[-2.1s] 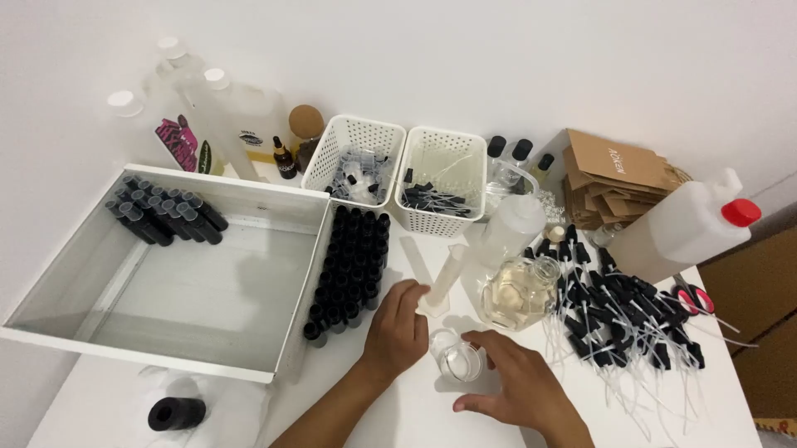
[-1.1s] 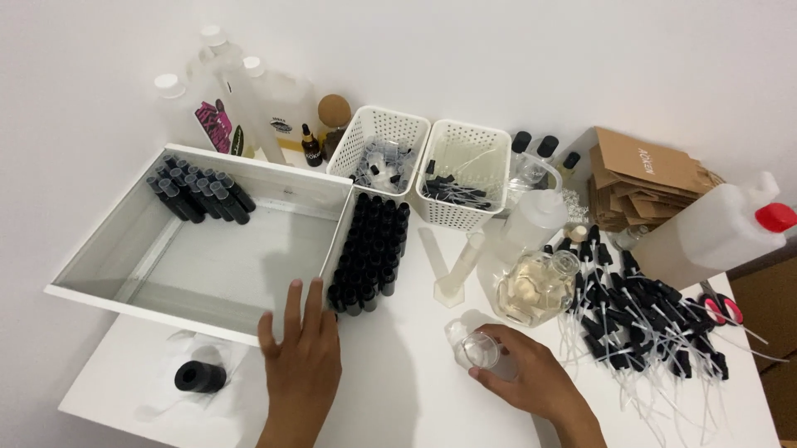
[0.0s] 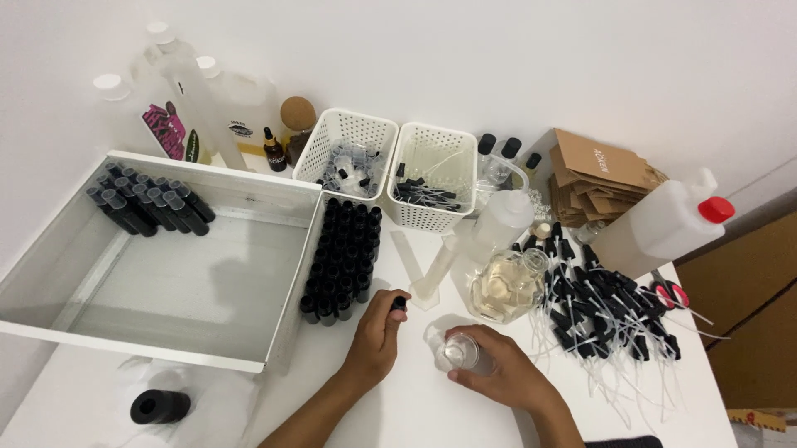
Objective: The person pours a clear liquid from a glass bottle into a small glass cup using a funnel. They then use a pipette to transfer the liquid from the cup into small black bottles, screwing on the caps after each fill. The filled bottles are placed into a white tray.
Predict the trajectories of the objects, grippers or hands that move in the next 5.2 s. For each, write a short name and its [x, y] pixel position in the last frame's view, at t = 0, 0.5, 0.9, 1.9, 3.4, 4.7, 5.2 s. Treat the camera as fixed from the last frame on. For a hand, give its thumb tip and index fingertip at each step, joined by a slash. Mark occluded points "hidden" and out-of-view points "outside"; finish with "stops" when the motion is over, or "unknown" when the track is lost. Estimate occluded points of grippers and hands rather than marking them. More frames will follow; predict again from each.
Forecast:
small glass beaker: [458, 353] [480, 347] [511, 338] [522, 316] [505, 310] [503, 306] [501, 304]
small black bottle: [396, 310] [394, 316] [418, 326] [455, 320] stops
left hand: [396, 311]/[410, 299] [396, 328]/[402, 296] [421, 340]/[429, 313] [456, 337]/[463, 309] stops
right hand: [452, 376]/[448, 337] [466, 365]/[462, 320] [499, 361]/[522, 317] [522, 347]/[529, 292] [504, 336]/[494, 279] stops

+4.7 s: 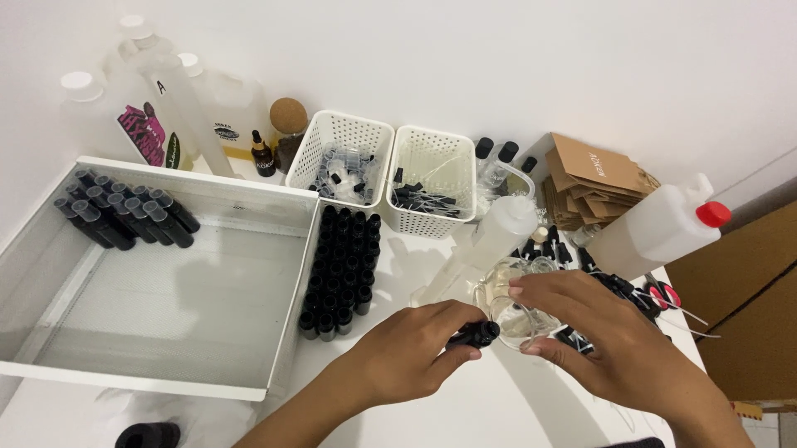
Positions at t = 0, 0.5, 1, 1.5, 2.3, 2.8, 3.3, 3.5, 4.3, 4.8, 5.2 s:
small glass beaker: [526, 322] [524, 320] [523, 320] [521, 316] [517, 311] [512, 308] [511, 306] [509, 303] [547, 319] [453, 364] [452, 365]
small black bottle: [472, 335] [472, 334] [472, 334] [470, 332] [469, 329] [468, 327] [468, 326] [466, 324] [448, 318] [439, 311] [433, 307]
left hand: [473, 351]/[479, 325] [473, 352]/[479, 323] [473, 351]/[480, 323] [471, 349]/[478, 321] [469, 345]/[476, 318] [468, 344]/[474, 317] [465, 344]/[473, 317] [463, 341]/[473, 313] [448, 335]/[461, 305] [443, 326]/[448, 300] [435, 326]/[443, 297]
right hand: [529, 351]/[513, 296] [528, 350]/[512, 294] [531, 348]/[512, 293] [530, 345]/[508, 293] [527, 340]/[503, 292] [528, 333]/[498, 291] [528, 327]/[491, 295] [543, 316]/[483, 302] [530, 344]/[544, 279] [443, 386]/[449, 340] [567, 341]/[557, 324]

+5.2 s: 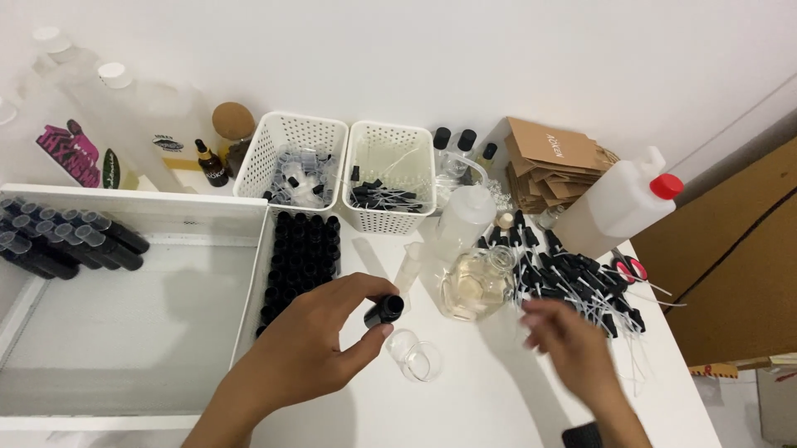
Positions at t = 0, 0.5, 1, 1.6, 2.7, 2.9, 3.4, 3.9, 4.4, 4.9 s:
small black bottle: [382, 311] [383, 313] [385, 317] [398, 338] [381, 323] [390, 318] [400, 312] [398, 298] [403, 307] [397, 302]
black spray pump with dip tube: hidden hidden [541, 219] [641, 300] [453, 293] [455, 301] [439, 300] [440, 283] [443, 294] [434, 289]
left hand: [386, 331]/[392, 300] [386, 330]/[392, 300] [389, 336]/[394, 305] [402, 357]/[411, 325] [387, 342]/[396, 312] [391, 338]/[402, 306] [399, 328]/[414, 295] [401, 309]/[407, 280] [421, 310]/[416, 289] [412, 310]/[419, 275]
right hand: [535, 326]/[525, 310] [522, 239]/[521, 237] [540, 245]/[551, 225] [544, 321]/[673, 272] [458, 309]/[446, 259] [457, 311]/[445, 287] [433, 310]/[420, 289] [423, 278]/[444, 301] [426, 288]/[460, 319] [430, 297]/[427, 281]

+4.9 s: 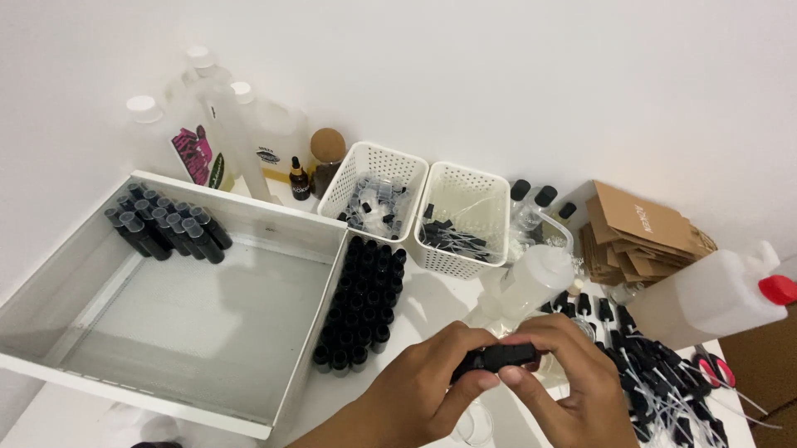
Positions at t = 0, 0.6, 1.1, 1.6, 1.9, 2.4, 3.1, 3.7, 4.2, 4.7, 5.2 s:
small black bottle: [471, 362] [470, 365] [461, 372] [467, 375] [466, 377] [474, 381] [466, 348] [562, 378] [605, 368] [606, 370] [577, 363]
black spray pump with dip tube: [511, 356] [507, 358] [502, 363] [509, 370] [509, 378] [516, 384] [499, 342] [601, 343] [617, 319] [618, 322] [578, 318]
left hand: [488, 375]/[497, 338] [483, 373]/[500, 346] [479, 382]/[492, 359] [469, 387]/[487, 376] [476, 389]/[494, 362] [498, 405]/[491, 359] [465, 357]/[466, 335] [423, 324]/[421, 317] [353, 206]/[353, 212] [358, 201]/[358, 202] [409, 200]/[404, 203]
right hand: [506, 365]/[502, 345] [494, 370]/[487, 346] [495, 379]/[482, 351] [487, 387]/[488, 353] [517, 401]/[474, 346] [503, 401]/[488, 355] [488, 350]/[462, 341] [600, 364]/[547, 348] [637, 343]/[576, 309] [630, 349]/[574, 311] [587, 336]/[541, 309]

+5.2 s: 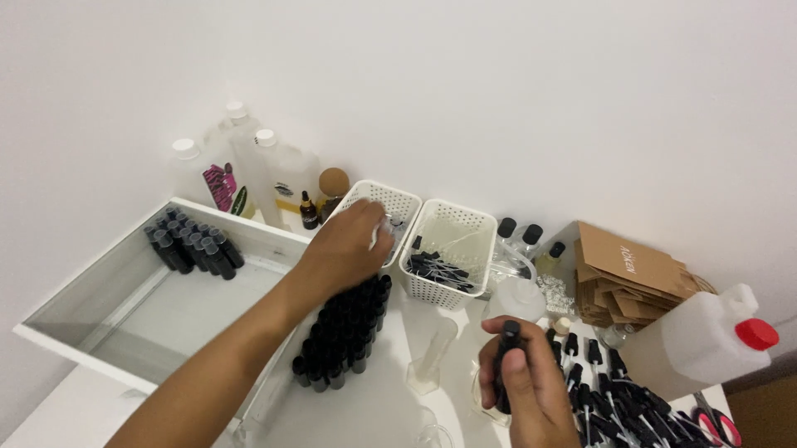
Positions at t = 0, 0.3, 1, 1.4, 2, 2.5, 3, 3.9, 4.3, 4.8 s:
small black bottle: [507, 378] [463, 383] [452, 417] [459, 418] [443, 404] [482, 420] [363, 409] [179, 254] hidden hidden
black spray pump with dip tube: [511, 336] [456, 339] [441, 401] [448, 409] [441, 402] [508, 420] [372, 424] hidden hidden hidden
clear plastic cap: [385, 229] [387, 317] [405, 387] [420, 400] [439, 400] [515, 420] [376, 432] hidden hidden hidden
left hand: [382, 228]/[380, 231] [379, 325]/[395, 312] [399, 404]/[386, 388] [418, 418]/[422, 378] [454, 422]/[448, 388] [422, 399]/[426, 374] [374, 428]/[376, 399] [178, 251]/[183, 239] [189, 243]/[193, 229] [420, 402]/[416, 360]
right hand: [511, 351]/[484, 329] [461, 362]/[455, 321] [428, 416]/[425, 381] [440, 402]/[430, 387] [452, 386]/[436, 408] [527, 407]/[487, 404] [500, 432]/[449, 333] [572, 395]/[534, 349] [607, 374]/[590, 342] [618, 360]/[619, 342]

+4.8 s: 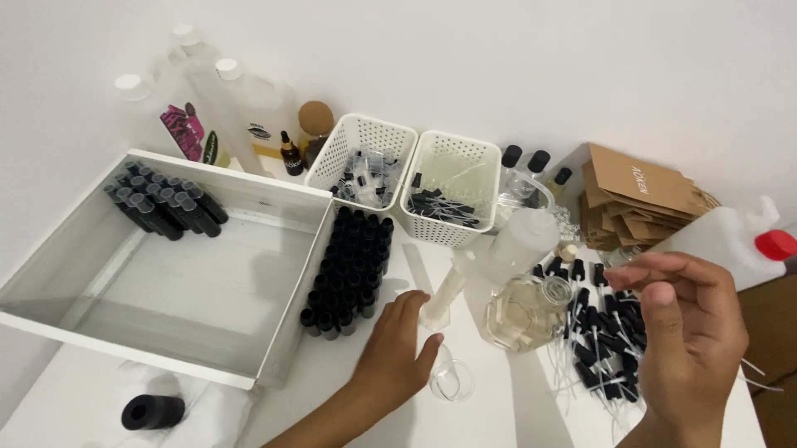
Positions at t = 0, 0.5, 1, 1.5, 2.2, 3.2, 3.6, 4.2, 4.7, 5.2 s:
faceted glass bottle: [526, 312] [526, 312] [526, 312] [520, 312] [525, 309] [526, 292] stops
left hand: [435, 337]/[427, 298] [440, 321]/[435, 299] stops
right hand: [657, 279]/[653, 261] [698, 285]/[703, 266] [535, 346]/[589, 276] [506, 331]/[544, 291] [520, 348]/[529, 275] [527, 337]/[512, 262] [530, 333]/[510, 258] [533, 337]/[511, 259] stops

